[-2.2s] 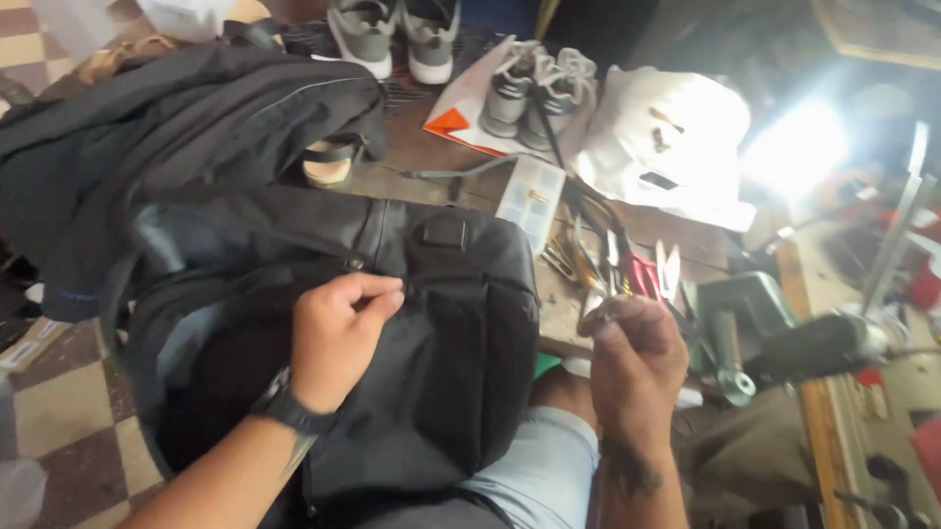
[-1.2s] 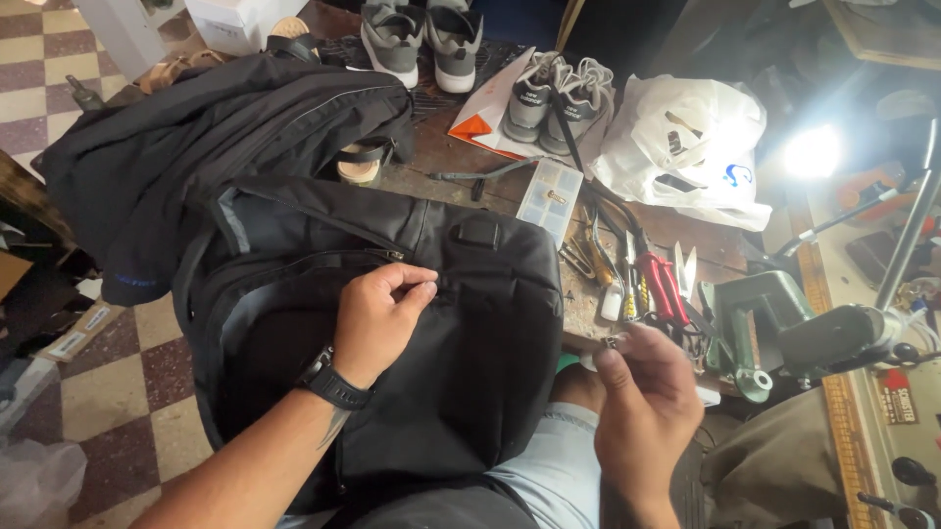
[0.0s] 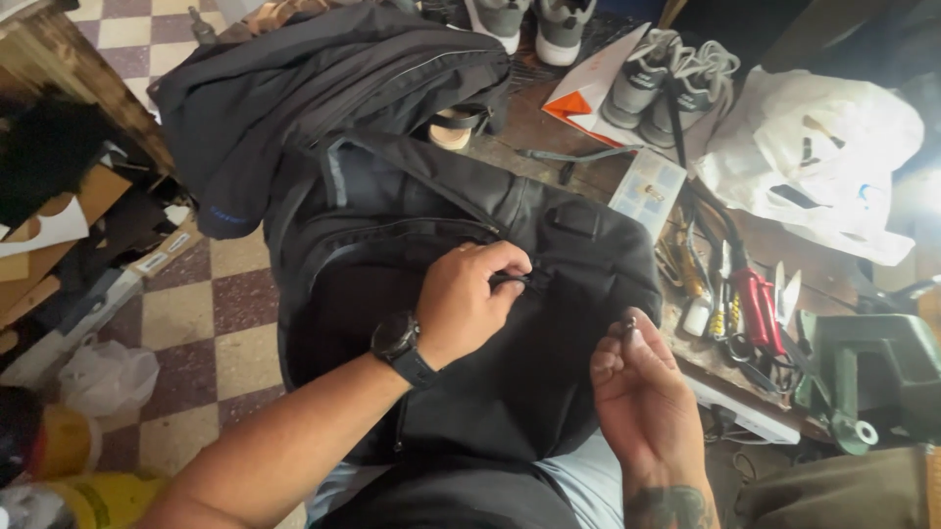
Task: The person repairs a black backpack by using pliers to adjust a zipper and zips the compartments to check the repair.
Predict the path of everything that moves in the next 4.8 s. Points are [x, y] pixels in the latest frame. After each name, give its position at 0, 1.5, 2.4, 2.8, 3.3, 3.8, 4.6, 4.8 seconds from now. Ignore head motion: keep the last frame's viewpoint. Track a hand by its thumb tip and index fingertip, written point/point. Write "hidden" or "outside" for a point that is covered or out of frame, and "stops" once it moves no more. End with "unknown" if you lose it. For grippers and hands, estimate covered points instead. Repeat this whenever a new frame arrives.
metal zipper slider with pull tab: [628, 325] [538, 292] stops
left hand: [514, 286]/[529, 271] [524, 287]/[531, 285] [521, 284]/[526, 283] [518, 283]/[521, 286] [517, 280]/[521, 280] [518, 277]/[528, 277] [520, 264]/[533, 261] [517, 267]/[529, 264]
right hand: [628, 338]/[630, 312] [543, 300]/[546, 283] [536, 299]/[545, 291] [540, 300]/[573, 281] [539, 300]/[581, 279] [533, 297]/[550, 285] [543, 294]/[548, 291] [542, 296]/[554, 292]

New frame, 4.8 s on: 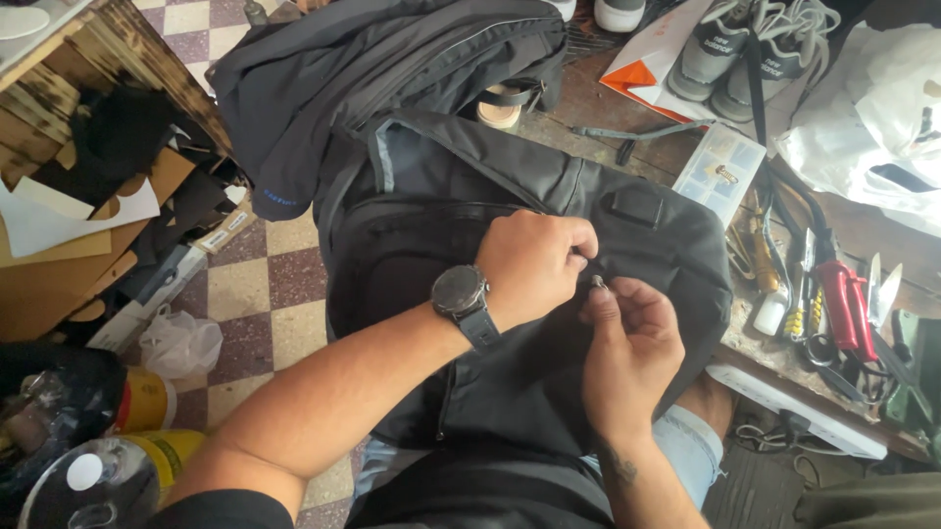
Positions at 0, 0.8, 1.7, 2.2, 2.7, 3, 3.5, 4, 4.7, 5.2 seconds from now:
left hand: [574, 257]/[588, 255] [591, 250]/[580, 258] [586, 251]/[587, 233] [586, 257]/[590, 238] [585, 260]/[591, 241] [584, 258]/[591, 242] [586, 257]/[594, 245] [579, 268]/[591, 257] [580, 266]/[595, 266] [576, 271]/[595, 270]
right hand: [602, 290]/[615, 285] [600, 288]/[625, 290] [602, 283]/[605, 271] [599, 286]/[623, 283] [596, 285]/[625, 279] [602, 285]/[641, 276] [603, 285]/[651, 272] [608, 288]/[649, 276] [607, 291]/[648, 268] [609, 292]/[655, 287]

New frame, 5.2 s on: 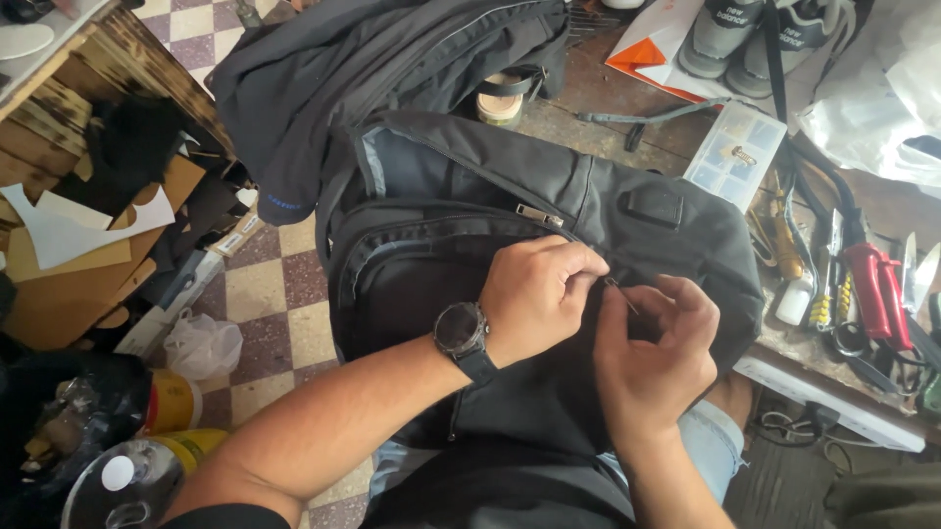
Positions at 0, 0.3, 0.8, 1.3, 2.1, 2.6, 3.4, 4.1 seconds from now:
metal zipper slider with pull tab: [610, 282] [610, 281] [605, 279] [602, 280] [600, 279] [610, 295] [604, 273] [592, 250]
left hand: [584, 271]/[603, 269] [581, 274]/[602, 273] [579, 270]/[600, 269] [581, 269]/[600, 261] [585, 268]/[598, 271] [597, 279]/[608, 276] [596, 269]/[602, 261] [594, 256]/[586, 259]
right hand: [620, 291]/[668, 286] [617, 290]/[661, 284] [609, 289]/[657, 284] [608, 296]/[624, 285] [612, 288]/[616, 278] [620, 316]/[641, 295] [608, 283]/[616, 269] [613, 281]/[609, 281]

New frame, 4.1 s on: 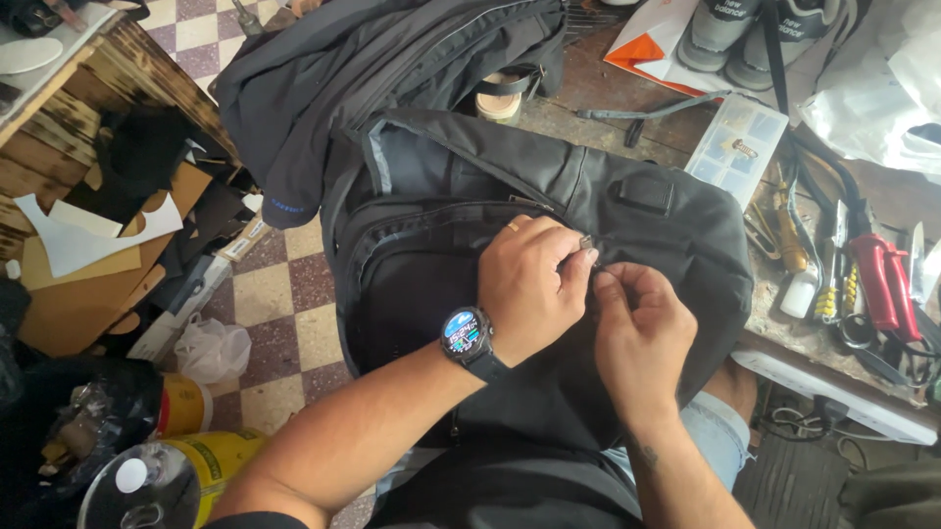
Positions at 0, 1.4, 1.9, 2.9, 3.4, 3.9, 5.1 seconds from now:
black backpack with gray lining: [529, 282] [540, 290] [548, 305] [510, 309] [478, 314] [411, 345] [425, 308]
metal zipper slider with pull tab: [587, 244] hidden hidden [360, 286] [333, 329] [330, 310] [281, 358]
left hand: [589, 250]/[581, 253] [574, 248]/[581, 256] [546, 242]/[537, 233] [351, 272]/[327, 277] [324, 326]/[315, 335] [314, 305]/[315, 297] [271, 356]/[253, 361]
right hand: [609, 274]/[605, 275] [614, 260]/[614, 263] [645, 276]/[654, 277] [672, 273]/[681, 270] [655, 282]/[660, 269] [367, 289]/[347, 283] [479, 77]/[471, 58]

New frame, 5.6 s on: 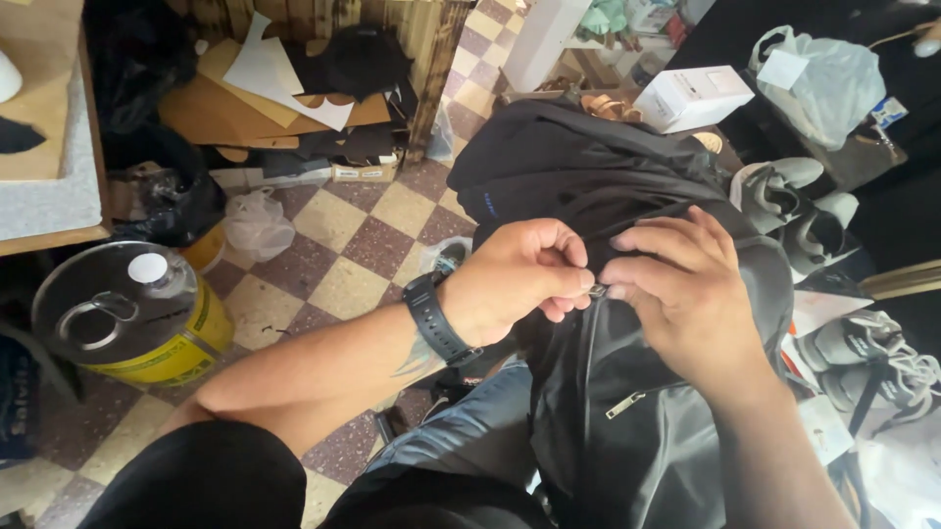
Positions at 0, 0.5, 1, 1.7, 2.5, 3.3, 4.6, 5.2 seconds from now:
black backpack with gray lining: [676, 382] [704, 356] [707, 347] [679, 341] [707, 343] [726, 374] [769, 405] [766, 397]
metal zipper slider with pull tab: [597, 291] [624, 300] [639, 317] [609, 348] [674, 341] [715, 383] [845, 441] [845, 441]
left hand: [593, 281]/[580, 267] [602, 300]/[583, 294] [609, 321]/[596, 322] [583, 353]/[568, 352] [629, 309]/[624, 311] [657, 379]/[645, 311] [714, 390]/[770, 332] [721, 348]/[730, 292]
right hand: [614, 280]/[610, 280] [698, 226]/[685, 234] [762, 207]/[738, 206] [755, 207]/[735, 206] [626, 407]/[636, 416] [630, 470]/[663, 443] [680, 474]/[710, 448] [698, 455]/[713, 457]

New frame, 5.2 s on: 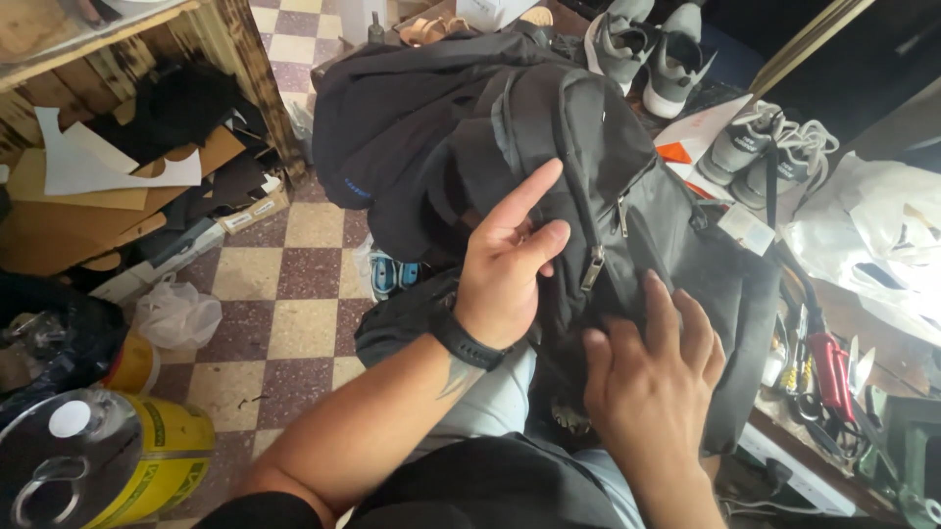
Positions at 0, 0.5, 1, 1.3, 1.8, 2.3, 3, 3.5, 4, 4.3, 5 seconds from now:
black backpack with gray lining: [625, 250] [626, 266] [629, 260] [631, 257] [622, 257] [616, 251] [619, 253] [610, 251] stops
metal zipper slider with pull tab: [593, 270] [593, 270] [593, 270] [593, 270] [621, 264] [623, 261] [651, 302] [642, 324] stops
left hand: [562, 227]/[553, 167] [604, 249]/[574, 159] [591, 217]/[590, 175] [582, 213]/[576, 174] [580, 207]/[574, 170] [574, 178]/[565, 140] [588, 172]/[583, 131] [568, 179]/[567, 146] [565, 185]/[562, 156] [570, 186]/[564, 155] [572, 178]/[571, 151]
right hand: [594, 332]/[612, 326] [615, 348]/[630, 358] [628, 342]/[638, 365] [623, 347]/[630, 343] [635, 272]/[619, 267] [657, 260]/[624, 268] [692, 311]/[665, 324] [682, 345]/[701, 331] [629, 391]/[636, 353] [604, 399]/[631, 340] [617, 385]/[643, 340]

